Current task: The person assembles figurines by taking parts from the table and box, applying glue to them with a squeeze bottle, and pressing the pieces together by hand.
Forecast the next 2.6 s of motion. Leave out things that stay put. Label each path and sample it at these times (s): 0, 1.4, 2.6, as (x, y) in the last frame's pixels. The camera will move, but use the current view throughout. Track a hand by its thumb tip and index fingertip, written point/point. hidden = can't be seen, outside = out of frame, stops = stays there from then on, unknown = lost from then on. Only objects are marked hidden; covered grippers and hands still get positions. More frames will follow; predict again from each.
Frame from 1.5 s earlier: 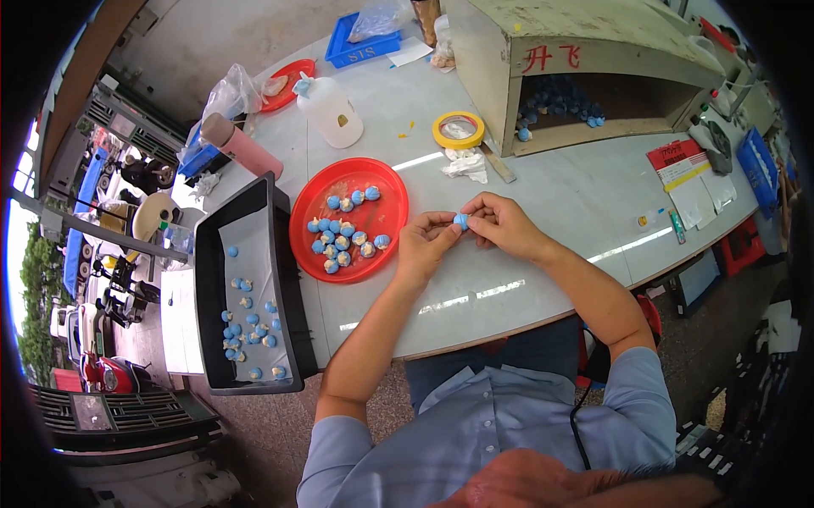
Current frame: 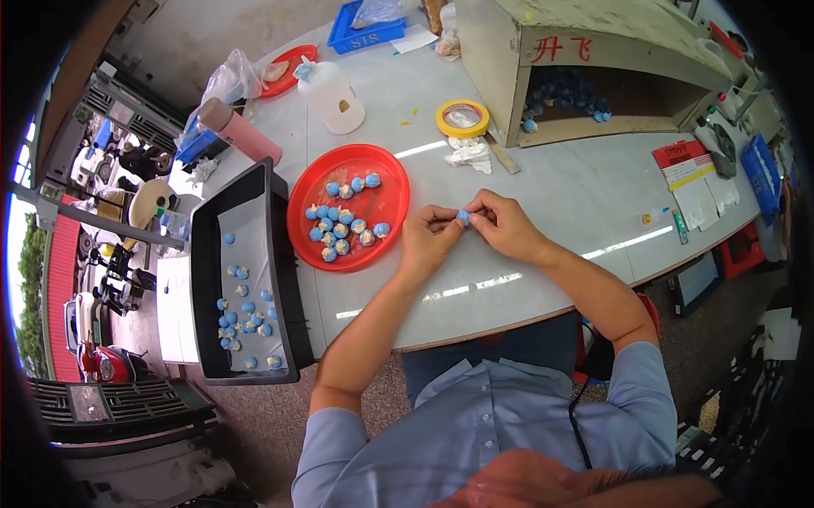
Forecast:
right hand: (474, 216)/(472, 215) (471, 209)/(467, 205) (468, 210)/(460, 203)

